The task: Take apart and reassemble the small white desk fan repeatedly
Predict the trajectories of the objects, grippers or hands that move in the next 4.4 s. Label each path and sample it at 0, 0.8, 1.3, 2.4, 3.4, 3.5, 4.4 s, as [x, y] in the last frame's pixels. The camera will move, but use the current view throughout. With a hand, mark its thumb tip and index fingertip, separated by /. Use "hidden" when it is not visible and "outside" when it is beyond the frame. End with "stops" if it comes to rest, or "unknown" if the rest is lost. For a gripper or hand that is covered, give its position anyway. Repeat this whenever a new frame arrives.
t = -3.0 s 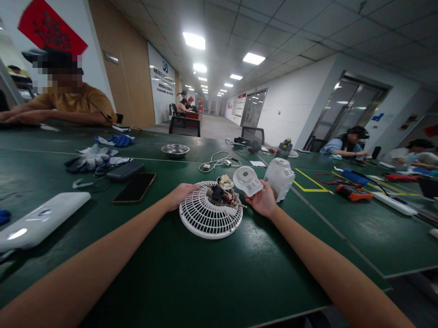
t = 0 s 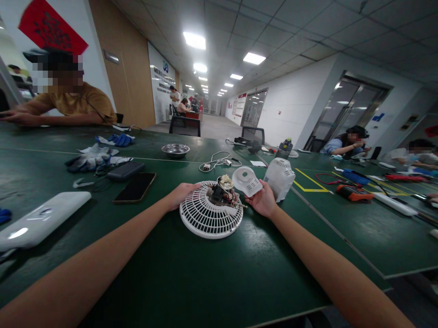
white vented motor cover: [247, 180] [246, 181] [246, 181] [224, 184] [225, 189] stops
left hand: [202, 186]/[204, 189] [202, 185]/[204, 190] [202, 185]/[204, 189] [203, 185]/[205, 189] [216, 206]/[219, 188] stops
right hand: [258, 181]/[250, 182] [258, 181]/[250, 182] [258, 181]/[250, 182] [232, 200]/[239, 176] [232, 206]/[235, 177] [232, 205]/[235, 178] [230, 207]/[232, 180]

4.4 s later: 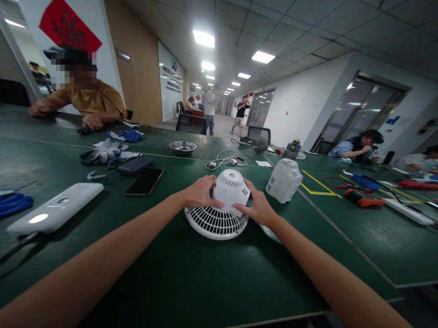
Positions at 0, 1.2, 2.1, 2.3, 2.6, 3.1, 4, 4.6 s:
white fan grille with motor: [216, 215] [221, 214] [222, 205] [221, 203] [221, 204] [228, 184] [228, 192] [220, 187]
white vented motor cover: [231, 188] [231, 190] [235, 187] [236, 186] [236, 185] [236, 184] [250, 188] [260, 190]
left hand: [221, 204]/[224, 187] [226, 214]/[231, 172] [218, 187]/[219, 170] [208, 178]/[208, 179] [208, 179]/[202, 190] [206, 171]/[199, 172] [214, 180]/[212, 182] [208, 179]/[206, 180]
right hand: [237, 205]/[239, 179] [241, 210]/[239, 179] [249, 199]/[247, 173] [253, 195]/[250, 172] [237, 206]/[248, 172] [248, 187]/[237, 187] unknown

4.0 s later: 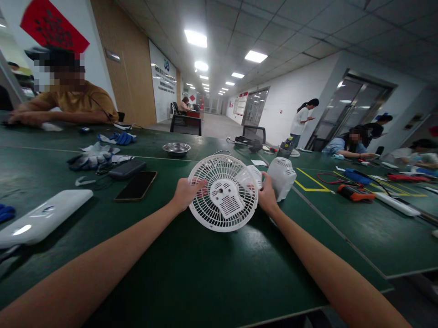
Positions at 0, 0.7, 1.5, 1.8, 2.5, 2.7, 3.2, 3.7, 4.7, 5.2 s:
white fan grille with motor: [223, 192] [215, 188] stops
white vented motor cover: [244, 187] [254, 189] [254, 189] [254, 193] [269, 190] hidden hidden hidden hidden hidden
white vented motor cover: [282, 169] [282, 170] [274, 157] [265, 160] [284, 162] [285, 163] [286, 162] [285, 159] [250, 181] [251, 183]
stack of white motor covers: [280, 181] [278, 179] [268, 172] [262, 174] [279, 175] [278, 180] stops

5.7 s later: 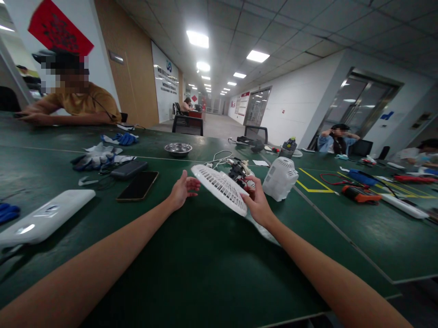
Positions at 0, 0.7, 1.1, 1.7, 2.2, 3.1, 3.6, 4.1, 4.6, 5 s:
white fan grille with motor: [221, 188] [215, 208] [215, 208] [216, 208] [214, 210] [215, 220] stops
white vented motor cover: [247, 175] [247, 181] [250, 183] [244, 179] [226, 187] [230, 190] stops
left hand: [187, 169]/[200, 181] [204, 183]/[204, 186] [204, 182]/[204, 185] [203, 182]/[204, 186] [204, 183]/[203, 186] [219, 204]/[222, 190] [219, 205]/[223, 186] unknown
right hand: [240, 194]/[244, 179] [249, 191]/[257, 174] [256, 184]/[261, 178] [257, 181]/[251, 182] [237, 200]/[240, 177] [238, 208]/[239, 178] [238, 204]/[239, 180] [237, 205]/[238, 181] [233, 205]/[237, 180] [233, 207]/[238, 182]

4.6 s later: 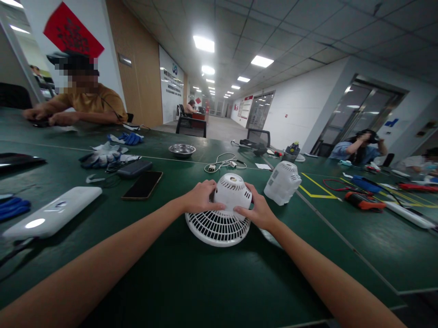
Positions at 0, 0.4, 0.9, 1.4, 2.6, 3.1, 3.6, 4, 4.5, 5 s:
white fan grille with motor: [218, 220] [218, 221] [222, 221] [223, 222] [227, 188] [229, 195] [228, 197] [223, 194] stops
white vented motor cover: [232, 192] [232, 193] [231, 193] [231, 195] [244, 175] [240, 190] [253, 192] [262, 192] stops
white vented motor cover: [287, 174] [287, 174] [287, 174] [287, 174] [287, 174] [287, 174] [287, 174] [289, 173] [284, 172] [270, 163]
stack of white motor covers: [282, 185] [282, 185] [282, 185] [282, 185] [282, 185] [282, 185] [282, 185] [289, 181] [282, 179] [267, 175]
left hand: [224, 207]/[224, 192] [222, 211]/[225, 192] [226, 215]/[230, 170] [225, 215]/[230, 175] [197, 170]/[204, 171] [213, 184]/[212, 184] [215, 187]/[212, 187] stops
right hand: [236, 207]/[241, 183] [236, 210]/[241, 185] [241, 214]/[242, 180] [242, 216]/[239, 182] [247, 192]/[251, 179] [246, 193]/[240, 195] unknown

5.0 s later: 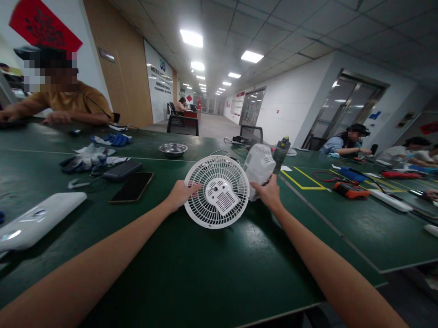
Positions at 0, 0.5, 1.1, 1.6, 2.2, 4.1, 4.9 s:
white fan grille with motor: [217, 191] [216, 192] [217, 192] [217, 192] [217, 192] [209, 204] [210, 206]
white vented motor cover: [253, 190] [267, 188] hidden hidden hidden hidden hidden
white vented motor cover: [261, 159] [282, 159] [286, 162] [289, 158] [252, 180] [241, 180] [244, 178]
stack of white motor covers: [258, 170] [275, 173] [277, 178] stops
left hand: [203, 185]/[202, 187] [204, 185]/[202, 187] [204, 184]/[202, 186] [203, 185]/[202, 187] [203, 185]/[202, 187] [194, 178]/[200, 184] [199, 183]/[201, 186]
right hand: [254, 182]/[267, 174] [272, 180]/[286, 173] [282, 173]/[298, 167] [282, 173]/[304, 164] [248, 189]/[255, 174] [226, 205]/[226, 192] [253, 182]/[251, 179]

